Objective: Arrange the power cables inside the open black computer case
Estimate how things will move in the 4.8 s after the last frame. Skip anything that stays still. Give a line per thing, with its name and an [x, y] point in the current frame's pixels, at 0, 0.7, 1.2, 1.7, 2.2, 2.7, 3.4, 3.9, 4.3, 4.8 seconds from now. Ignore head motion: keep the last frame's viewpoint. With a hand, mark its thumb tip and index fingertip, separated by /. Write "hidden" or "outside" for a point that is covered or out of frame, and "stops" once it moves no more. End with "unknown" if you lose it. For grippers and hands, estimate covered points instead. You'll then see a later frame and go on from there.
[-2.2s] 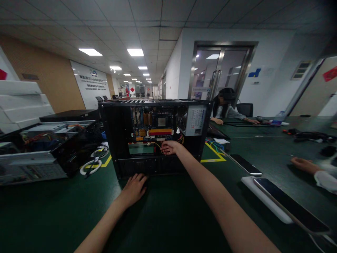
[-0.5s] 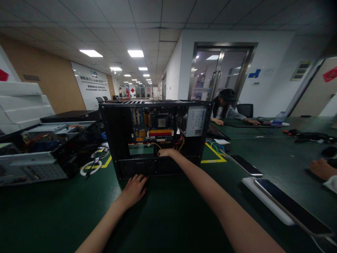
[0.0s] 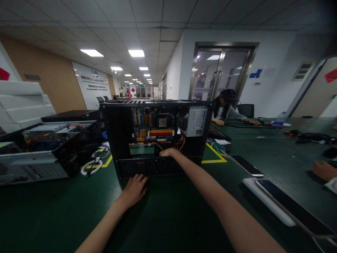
bundle of red, yellow and black power cables: [175, 147] [175, 147] [173, 147] [163, 150] stops
right hand: [162, 162]/[161, 164] [161, 161]/[161, 163] [159, 157]/[159, 157] [156, 149]/[158, 150] [163, 145]/[163, 143] stops

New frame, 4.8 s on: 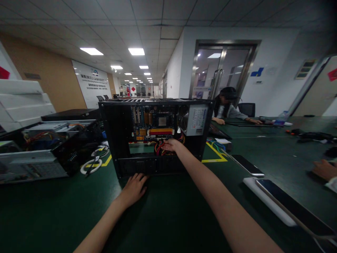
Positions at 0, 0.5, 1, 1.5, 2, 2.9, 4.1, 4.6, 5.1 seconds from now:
bundle of red, yellow and black power cables: [162, 148] [162, 148] [162, 148] [162, 148] [165, 148] [174, 145] hidden [176, 146] [173, 146]
right hand: [164, 142]/[164, 141] [165, 141]/[164, 141] [165, 141]/[165, 141] [164, 142]/[164, 143] [165, 141]/[165, 142] [160, 157]/[160, 159] unknown

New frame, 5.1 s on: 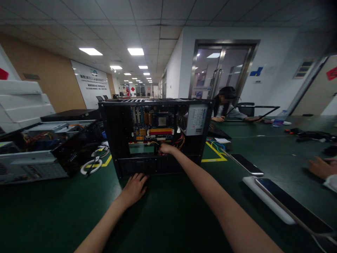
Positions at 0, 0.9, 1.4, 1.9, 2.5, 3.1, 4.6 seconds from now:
bundle of red, yellow and black power cables: [173, 145] [162, 149] [161, 149] [161, 149] [161, 148] [162, 149] [174, 146]
right hand: [160, 152]/[159, 154] [164, 147]/[162, 145] [165, 146]/[163, 144] [164, 144]/[162, 142] [163, 142]/[162, 142] [159, 145]/[160, 147] [161, 159]/[160, 160]

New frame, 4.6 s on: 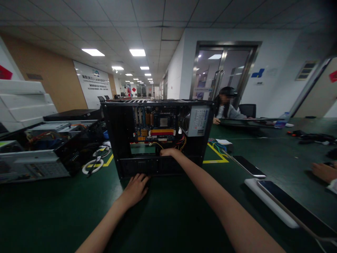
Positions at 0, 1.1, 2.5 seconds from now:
bundle of red, yellow and black power cables: [175, 147] [172, 147] [163, 149]
right hand: [162, 160]/[161, 161] [160, 157]/[161, 156] [166, 144]/[165, 144]

